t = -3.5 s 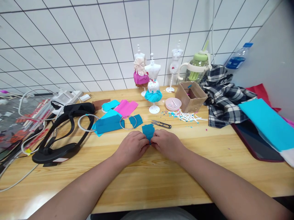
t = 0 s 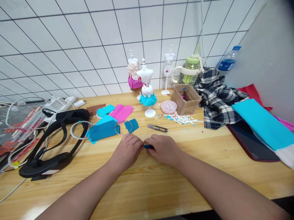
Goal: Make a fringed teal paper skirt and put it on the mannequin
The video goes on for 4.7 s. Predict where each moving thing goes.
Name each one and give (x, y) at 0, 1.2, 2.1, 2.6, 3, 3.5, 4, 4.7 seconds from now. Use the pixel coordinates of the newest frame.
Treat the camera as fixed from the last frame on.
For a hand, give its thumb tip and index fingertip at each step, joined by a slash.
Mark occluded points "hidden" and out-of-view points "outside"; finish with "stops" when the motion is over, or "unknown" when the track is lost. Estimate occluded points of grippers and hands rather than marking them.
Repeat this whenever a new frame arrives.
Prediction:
small teal paper piece: (148, 146) (141, 139) (143, 156) (140, 146) (142, 146) (139, 158) (137, 169) (139, 153)
left hand: (143, 146)/(142, 147) (142, 139)/(142, 137) (147, 153)/(149, 148) (143, 147)/(143, 138) (140, 146)/(143, 147) (144, 152)/(144, 154) (144, 162)/(141, 163) (145, 150)/(145, 151)
right hand: (148, 149)/(148, 147) (142, 142)/(143, 142) (147, 148)/(146, 148) (145, 145)/(146, 145) (144, 147)/(143, 145) (144, 151)/(143, 150) (144, 155)/(141, 155) (145, 149)/(144, 150)

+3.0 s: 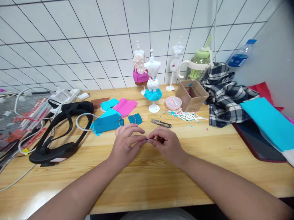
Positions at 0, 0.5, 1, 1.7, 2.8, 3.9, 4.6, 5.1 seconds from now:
small teal paper piece: (146, 140) (143, 150) (141, 161) (142, 146) (141, 142) (143, 145) (143, 138) (143, 136)
left hand: (144, 139)/(147, 140) (148, 146)/(148, 148) (148, 155)/(145, 156) (149, 144)/(149, 144) (145, 139)/(144, 141) (148, 140)/(148, 143) (145, 136)/(145, 137) (144, 135)/(145, 136)
right hand: (148, 140)/(147, 138) (148, 144)/(147, 143) (148, 149)/(145, 148) (149, 143)/(148, 143) (176, 125)/(176, 126) (146, 141)/(151, 144) (147, 141)/(148, 138) (147, 139)/(148, 141)

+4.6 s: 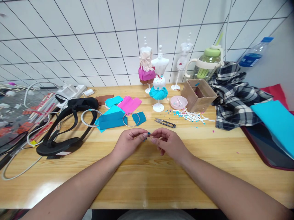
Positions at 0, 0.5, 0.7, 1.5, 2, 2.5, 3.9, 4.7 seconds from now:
small teal paper piece: (147, 136) (147, 135) (149, 138) (142, 145) (148, 145) (150, 144) (154, 156) (154, 147)
left hand: (149, 134)/(149, 135) (148, 133)/(149, 134) (146, 137)/(151, 137) (148, 142)/(150, 145) (152, 142)/(151, 144) (152, 140)/(153, 137) (155, 146)/(152, 146) (154, 139)/(149, 138)
right hand: (151, 140)/(151, 136) (151, 138)/(152, 140) (153, 138)/(155, 140) (153, 145)/(152, 147) (154, 141)/(153, 142) (154, 140)/(153, 141) (150, 146)/(156, 143) (153, 140)/(153, 139)

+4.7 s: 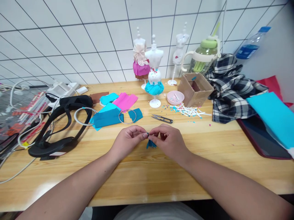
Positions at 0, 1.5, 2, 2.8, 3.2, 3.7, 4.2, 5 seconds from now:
small teal paper piece: (151, 143) (151, 130) (152, 129) (150, 129) stops
black thread snips: (163, 119) (163, 119) (163, 119) (169, 118) (158, 129) (154, 130) stops
left hand: (150, 135)/(146, 134) (147, 136)/(145, 141) (149, 135)/(147, 140) (145, 130)/(143, 137) stops
right hand: (150, 137)/(149, 135) (161, 130)/(154, 127) (151, 137)/(152, 126) (171, 123)/(169, 122) (158, 133)/(162, 132) (153, 134)/(158, 133) (150, 135)/(156, 132) (151, 135)/(157, 133)

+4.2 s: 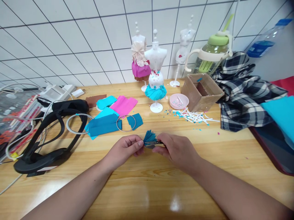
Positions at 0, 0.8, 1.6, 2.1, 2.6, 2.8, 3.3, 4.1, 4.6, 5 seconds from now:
small teal paper piece: (149, 137) (150, 139) (150, 140) (150, 139) (151, 139) (151, 140) (156, 144) (154, 142) (153, 140) (152, 138)
black thread snips: (155, 144) (156, 144) (156, 146) (156, 147) (168, 131) (170, 134) (188, 147) stops
left hand: (145, 142)/(141, 149) (145, 142)/(141, 151) (146, 142)/(142, 151) (146, 142)/(142, 150) (147, 144)/(143, 150) (147, 144)/(143, 150) (149, 149)/(148, 150) (150, 150)/(147, 150) (147, 146)/(145, 146) (148, 145)/(144, 147)
right hand: (152, 148)/(159, 143) (153, 148)/(160, 145) (153, 148)/(161, 148) (153, 148)/(162, 149) (164, 130)/(170, 132) (166, 132)/(171, 132) (153, 145)/(156, 145) (154, 149)/(152, 139) (154, 147)/(155, 137) (154, 155)/(152, 131)

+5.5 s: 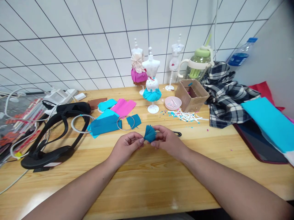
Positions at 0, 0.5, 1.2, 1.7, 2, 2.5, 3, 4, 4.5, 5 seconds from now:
small teal paper piece: (150, 134) (152, 139) (154, 147) (155, 149) (155, 147) (157, 150) (155, 146) (153, 146) (153, 144) (153, 147)
left hand: (146, 140)/(143, 142) (147, 144)/(146, 146) (145, 148)/(147, 147) (145, 150)/(149, 149) (145, 150)/(148, 149) (146, 152)/(149, 150) (145, 149)/(147, 148) (145, 147)/(146, 147) stops
right hand: (150, 146)/(149, 131) (152, 139)/(151, 129) (151, 138)/(149, 136) (151, 144)/(149, 138) (152, 137)/(150, 134) (152, 137)/(150, 135) (153, 138)/(150, 132) (150, 142)/(147, 136) (153, 142)/(150, 131) (152, 145)/(149, 134)

